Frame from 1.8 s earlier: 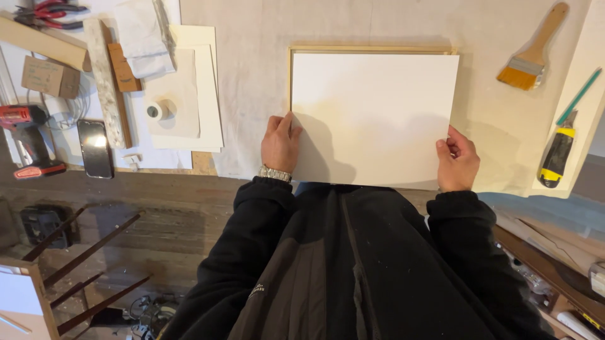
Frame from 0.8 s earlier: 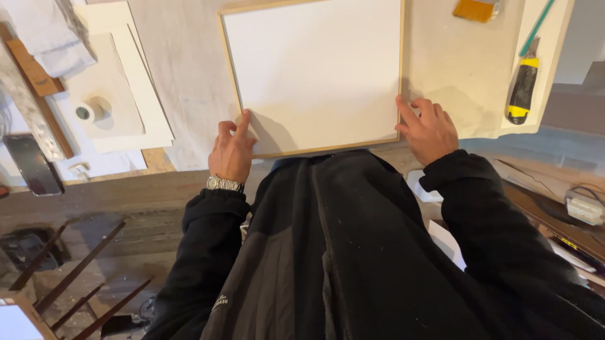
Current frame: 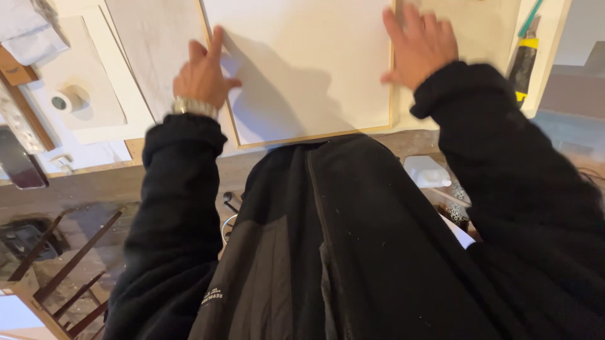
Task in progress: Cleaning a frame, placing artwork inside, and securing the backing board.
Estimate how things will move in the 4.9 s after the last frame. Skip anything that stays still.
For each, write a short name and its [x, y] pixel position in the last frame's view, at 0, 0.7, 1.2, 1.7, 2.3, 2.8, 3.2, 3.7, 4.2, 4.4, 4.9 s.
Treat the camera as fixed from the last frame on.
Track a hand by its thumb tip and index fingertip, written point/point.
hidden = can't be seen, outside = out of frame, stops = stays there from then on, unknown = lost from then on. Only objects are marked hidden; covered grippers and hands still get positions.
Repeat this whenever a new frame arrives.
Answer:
light wooden picture frame: [302, 59] [302, 59] [302, 59] [302, 59] [314, 65] [324, 81] [381, 4] [328, 48] outside outside [337, 28]
matted portrait print with white back: [302, 59] [302, 59] [302, 59] [302, 59] [314, 65] [324, 81] [381, 4] [329, 51] outside outside [338, 31]
left hand: [241, 88]/[219, 30] [247, 138]/[229, 81] [245, 147]/[227, 78] [245, 94]/[210, 19] [249, 95]/[226, 76] [241, 100]/[233, 94] [115, 102]/[60, 56] [195, 79]/[194, 56] [234, 109]/[207, 21] [264, 72]/[234, 2] [228, 48]/outside
right hand: [383, 82]/[391, 17] [378, 127]/[391, 60] [383, 125]/[392, 51] [377, 71]/outside [391, 68]/[406, 56] [413, 68]/[420, 65] outside [452, 55]/[442, 30] [416, 78]/[416, 47] [426, 79]/[413, 58] [478, 27]/[438, 16]

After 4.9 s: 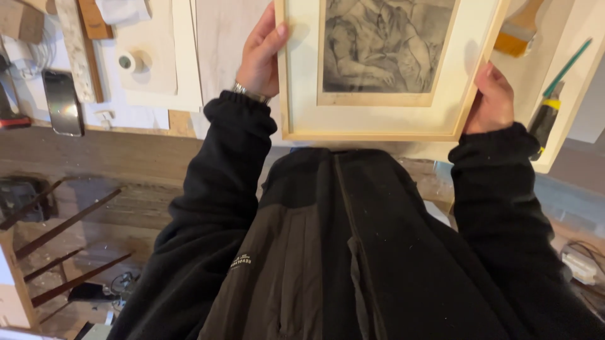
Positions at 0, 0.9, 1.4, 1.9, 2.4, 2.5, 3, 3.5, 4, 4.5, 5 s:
light wooden picture frame: [382, 33] [372, 41] [370, 57] [375, 67] [376, 68] [377, 68] [384, 65] [388, 64] [380, 63] [369, 49] [378, 56]
matted portrait print with white back: [382, 36] [372, 45] [370, 59] [375, 69] [376, 71] [377, 70] [384, 68] [388, 67] [379, 67] [369, 51] [378, 58]
left hand: [283, 31]/outside [274, 44]/[299, 33] [282, 69]/[299, 58] [286, 74]/[300, 64] [289, 80]/[300, 68] [289, 79]/[301, 68] [292, 70]/[306, 71] [295, 70]/[304, 67] [292, 70]/[303, 65] [279, 47]/[290, 51] [288, 46]/[299, 45]
right hand: [496, 65]/[463, 52] [466, 80]/[449, 60] [444, 105]/[428, 94] [459, 83]/[436, 75] [461, 80]/[438, 73] [461, 80]/[438, 73] [467, 80]/[445, 73] [478, 78]/[456, 69] [472, 80]/[454, 70] [467, 56]/[443, 49] [464, 52]/[442, 48]

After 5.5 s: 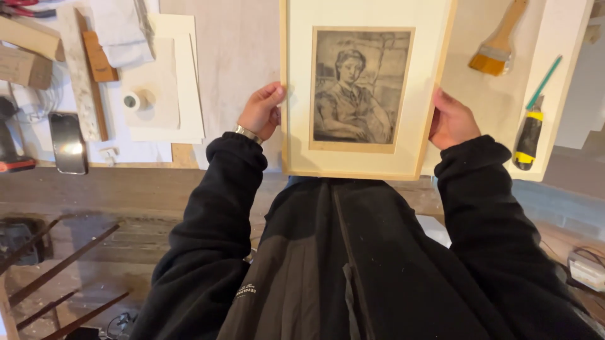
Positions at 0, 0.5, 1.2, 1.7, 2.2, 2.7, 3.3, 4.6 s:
light wooden picture frame: [359, 85] [353, 96] [355, 96] [383, 20] [372, 52] [349, 62] [348, 86] [348, 86]
matted portrait print with white back: [359, 87] [357, 93] [360, 91] outside [371, 6] [347, 3] [298, 62] [298, 62]
cream backing board with brown label: hidden hidden hidden hidden hidden hidden outside [359, 75]
left hand: [280, 86]/[291, 87] [283, 96]/[293, 96] [283, 96]/[293, 97] [258, 43]/[268, 35] [324, 148]/[331, 138] [344, 142]/[348, 132] outside [285, 111]/[289, 99]
right hand: [440, 86]/[417, 81] [426, 97]/[409, 93] [427, 96]/[408, 94] [494, 51]/[483, 42] [423, 5]/outside outside outside [450, 97]/[446, 83]

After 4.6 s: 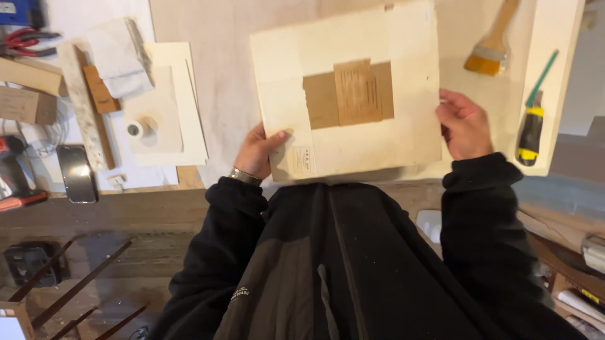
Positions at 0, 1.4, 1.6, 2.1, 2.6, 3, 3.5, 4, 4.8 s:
cream backing board with brown label: [350, 93] [369, 86] [375, 93] [368, 123] [367, 126] [365, 126] [395, 72] [346, 106] [337, 103]
left hand: [282, 132]/[285, 119] [324, 161]/[323, 139] [305, 164]/[313, 141] [298, 151]/[300, 128] [303, 153]/[305, 130] [300, 152]/[302, 133] [311, 144]/[299, 113] [281, 154]/[272, 134] [280, 155]/[266, 124]
right hand: [442, 107]/[437, 93] [445, 122]/[452, 100] [438, 128]/[441, 105] [436, 134]/[435, 114] [433, 131]/[424, 117] [431, 130]/[423, 116] [405, 143]/[409, 122] [414, 151]/[424, 134] [399, 157]/[407, 134]

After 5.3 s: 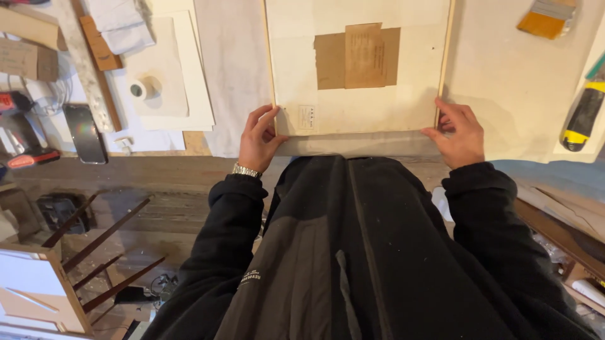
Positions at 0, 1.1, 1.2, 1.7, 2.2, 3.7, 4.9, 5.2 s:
cream backing board with brown label: [357, 59] [360, 56] [359, 57] [355, 57] [355, 57] [363, 57] [340, 58] [337, 60]
left hand: [284, 138]/[277, 107] [281, 135]/[276, 103] [282, 135]/[275, 103] [284, 134]/[278, 103] [292, 131]/[282, 100] [347, 131]/[326, 81] [263, 108]/[255, 92] [269, 131]/[259, 101]
right hand: [424, 131]/[437, 100] [425, 128]/[437, 92] [426, 127]/[438, 92] [420, 128]/[430, 92] [420, 127]/[430, 90] [369, 128]/[395, 76] [412, 119]/[428, 94] [417, 119]/[421, 112]

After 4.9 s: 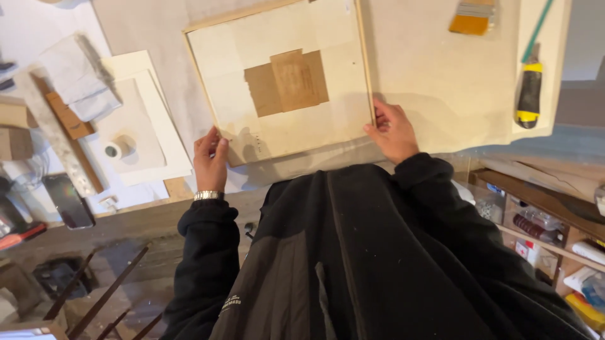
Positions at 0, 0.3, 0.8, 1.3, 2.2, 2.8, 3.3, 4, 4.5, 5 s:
light wooden picture frame: [285, 81] [285, 81] [285, 81] [285, 81] [285, 81] [279, 89] outside outside outside outside
cream backing board with brown label: [286, 83] [283, 86] [291, 82] [293, 80] [292, 82] [286, 93] [272, 1] outside outside outside
left hand: [223, 142]/[213, 129] [233, 164]/[217, 137] [239, 171]/[221, 141] [242, 171]/[222, 140] [215, 147]/[205, 128] [229, 178]/[218, 149] [210, 102]/[194, 71] outside outside [219, 15]/[214, 2]
right hand: [367, 127]/[376, 101] [371, 127]/[374, 119] [377, 123]/[379, 122] [376, 120]/[382, 115] [378, 115]/[376, 104] [370, 149]/[372, 119] [370, 66]/[370, 37] outside outside outside

